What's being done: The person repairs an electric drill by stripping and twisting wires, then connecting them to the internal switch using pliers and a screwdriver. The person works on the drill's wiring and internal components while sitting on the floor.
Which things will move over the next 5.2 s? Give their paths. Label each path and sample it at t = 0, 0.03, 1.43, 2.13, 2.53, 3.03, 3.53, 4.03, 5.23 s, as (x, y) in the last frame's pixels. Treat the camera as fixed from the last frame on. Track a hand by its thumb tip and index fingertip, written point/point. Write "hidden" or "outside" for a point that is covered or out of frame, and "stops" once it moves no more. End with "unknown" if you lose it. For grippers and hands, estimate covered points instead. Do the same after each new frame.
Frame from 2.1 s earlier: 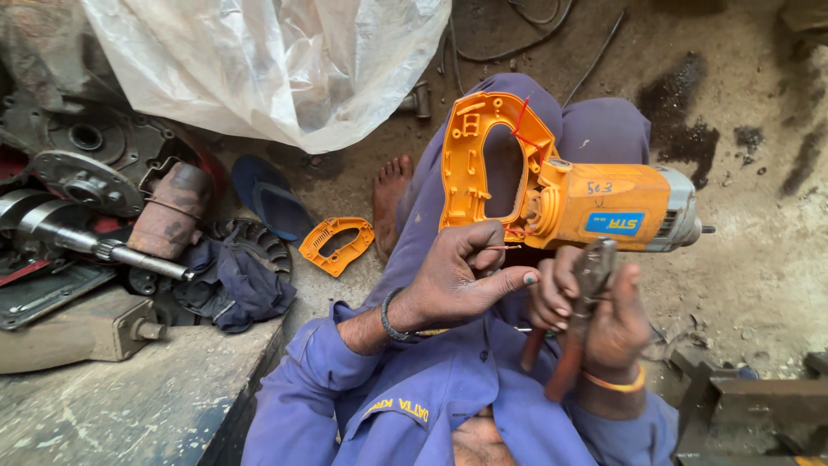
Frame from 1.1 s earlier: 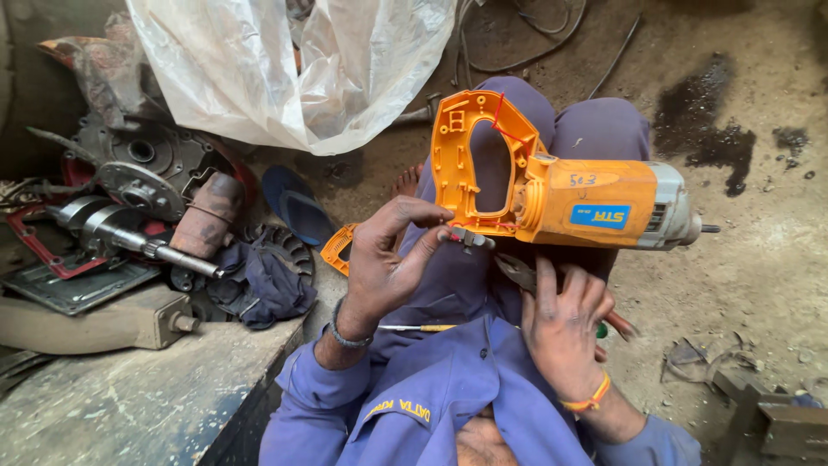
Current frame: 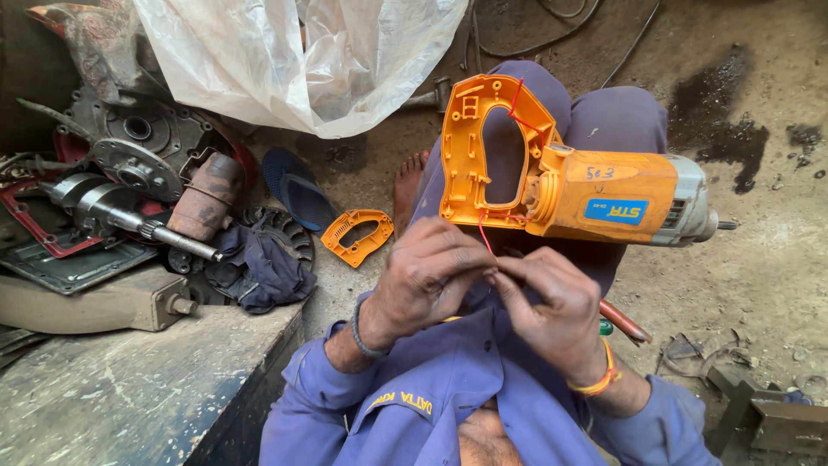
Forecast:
small trigger switch with red wires: hidden hidden (491, 255) (496, 231) (498, 225) (522, 243) (512, 234) (512, 239) (517, 240)
left hand: (487, 271)/(489, 258) (486, 266)/(488, 254) (466, 307)/(466, 290) (473, 225)/(475, 217) (479, 210)/(490, 200) (489, 226)/(493, 211) (489, 240)/(504, 213) (473, 244)/(497, 221) (482, 250)/(494, 213)
right hand: (494, 273)/(498, 254) (494, 270)/(499, 254) (609, 315)/(624, 296) (589, 295)/(596, 283) (493, 257)/(515, 191) (515, 268)/(535, 214) (501, 261)/(535, 203) (514, 253)/(528, 211) (505, 249)/(531, 211)

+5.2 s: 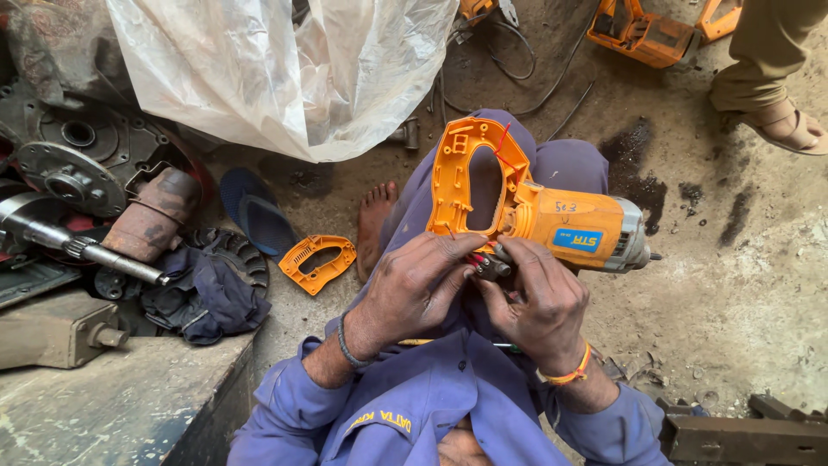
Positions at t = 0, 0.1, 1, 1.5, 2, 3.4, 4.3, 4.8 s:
left hand: (464, 273)/(478, 239) (464, 262)/(476, 234) (447, 177)/(459, 163) (450, 184)/(455, 173) (438, 195)/(444, 179) (458, 176)/(477, 155) (460, 198)/(473, 179) (448, 191)/(455, 175)
right hand: (481, 274)/(506, 239) (480, 272)/(504, 236) (486, 211)/(506, 157) (494, 151)/(502, 115) (490, 151)/(499, 111) (490, 176)/(488, 166) (488, 188)/(487, 180) (496, 173)/(497, 165)

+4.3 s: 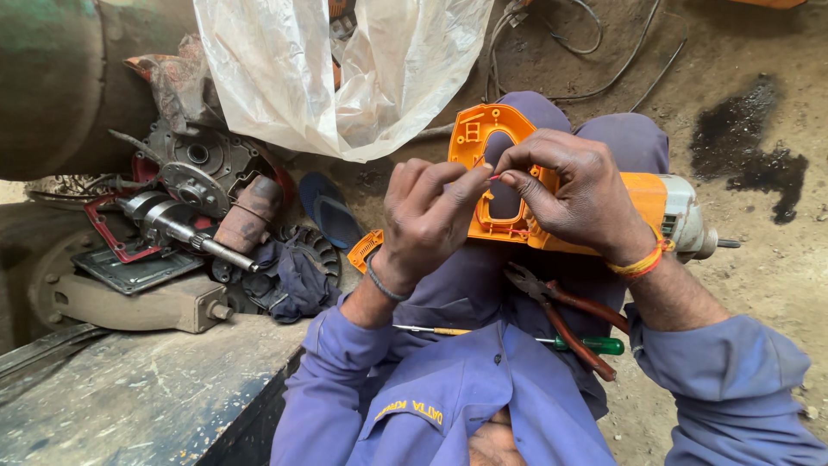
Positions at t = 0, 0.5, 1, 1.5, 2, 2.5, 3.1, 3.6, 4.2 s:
left hand: (479, 187)/(485, 167) (468, 181)/(473, 163) (486, 171)/(496, 142) (489, 171)/(489, 173) (482, 170)/(497, 152) (460, 167)/(466, 147) (462, 179)/(462, 171) stops
right hand: (509, 175)/(507, 167) (518, 158)/(518, 150) (517, 160)/(518, 155) (513, 168)/(514, 161) (518, 161)/(519, 156) (527, 147)/(528, 141) (538, 133)/(531, 130) stops

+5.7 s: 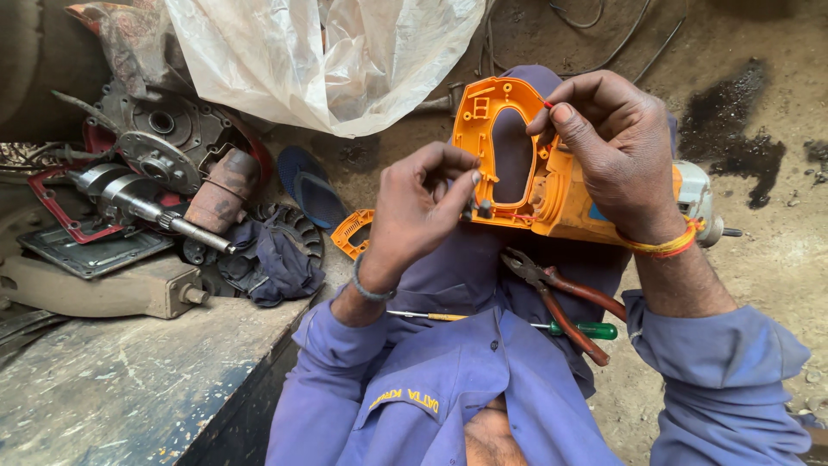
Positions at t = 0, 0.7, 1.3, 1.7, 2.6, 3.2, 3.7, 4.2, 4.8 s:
small trigger switch with red wires: (476, 203) (475, 191) (473, 190) stops
left hand: (468, 178)/(469, 167) (473, 147)/(462, 144) (469, 148)/(459, 147) (467, 147)/(450, 127) (565, 296)/(530, 270) (569, 287)/(535, 270) (565, 278)/(531, 271) stops
right hand: (558, 108)/(549, 102) (551, 112)/(548, 96) (562, 107)/(563, 96) (569, 97)/(571, 87) (559, 98)/(558, 89) (559, 97)/(558, 88) (547, 103)/(548, 93) stops

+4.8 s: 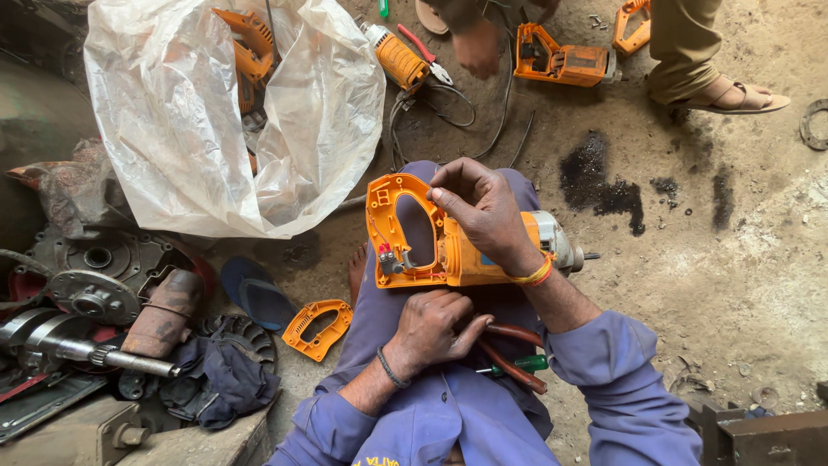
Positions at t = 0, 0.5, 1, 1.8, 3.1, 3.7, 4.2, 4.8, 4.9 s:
orange electric drill with open handle: (466, 249) (466, 249) (466, 249) (467, 246) (464, 241) (467, 236) (582, 247) (592, 332) (583, 337)
small trigger switch with red wires: (392, 261) (392, 261) (392, 261) (392, 261) (392, 261) (407, 256) (544, 235) hidden hidden
left hand: (488, 319)/(463, 321) (491, 328)/(465, 323) (494, 357)/(476, 329) (492, 368)/(489, 337) (489, 345)/(502, 325) (391, 232)/(388, 219) (542, 203)/(534, 204) (593, 299)/(586, 292) (593, 306)/(584, 301)
right hand: (435, 193)/(434, 185) (433, 192)/(431, 184) (432, 194)/(431, 186) (469, 294)/(460, 221) (491, 273)/(470, 208) (488, 271)/(471, 210) (565, 290)/(618, 239) (568, 350)/(618, 335) (563, 354)/(610, 339)

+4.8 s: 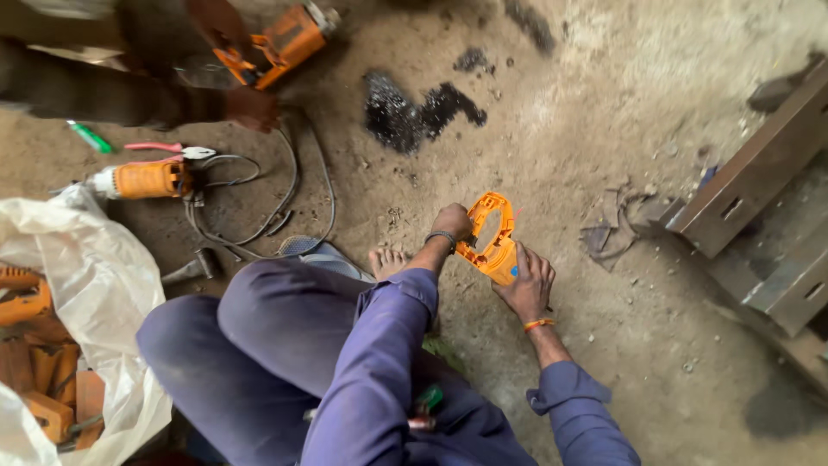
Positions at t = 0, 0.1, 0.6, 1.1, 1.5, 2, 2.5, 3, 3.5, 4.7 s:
orange electric drill with open handle: (498, 249) (499, 256) (493, 259) (494, 262) (495, 266) (475, 316) stops
pliers with dark red handles: (422, 422) (422, 422) (422, 422) (422, 422) (393, 399) (351, 384) (422, 317) (518, 258) (503, 137) (344, 163)
green-handled screwdriver with yellow shaft: (428, 399) (428, 399) (428, 399) (428, 399) (428, 399) (428, 399) (428, 399) (420, 405) outside (228, 163)
left hand: (477, 221)/(470, 217) (483, 225)/(477, 225) (485, 243)/(474, 233) (417, 341)/(406, 332) (356, 429)/(351, 399) (322, 431)/(304, 407) (353, 426)/(298, 364) (414, 428)/(407, 406) outside (276, 76)/(271, 53)
right hand: (492, 279)/(517, 236) (495, 284)/(518, 240) (489, 282)/(509, 244) (483, 292)/(514, 239) (485, 293)/(515, 247) (424, 355)/(427, 323) (416, 352)/(398, 319) (508, 290)/(496, 249) (493, 168)/(490, 159) (306, 84)/(293, 56)

